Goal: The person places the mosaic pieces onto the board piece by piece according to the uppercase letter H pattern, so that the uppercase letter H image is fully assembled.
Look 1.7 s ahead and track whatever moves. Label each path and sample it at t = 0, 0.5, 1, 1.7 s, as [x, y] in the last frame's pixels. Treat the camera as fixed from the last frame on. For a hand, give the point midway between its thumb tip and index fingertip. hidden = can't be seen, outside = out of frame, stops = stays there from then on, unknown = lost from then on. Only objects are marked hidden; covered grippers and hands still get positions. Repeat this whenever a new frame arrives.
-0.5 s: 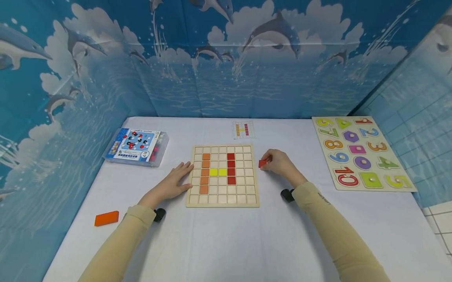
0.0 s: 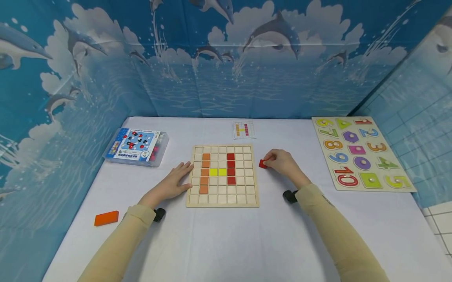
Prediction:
red square mosaic tile: [263, 164] [250, 170] [233, 184] hidden
right hand: [272, 162] [258, 169] [242, 182] unknown

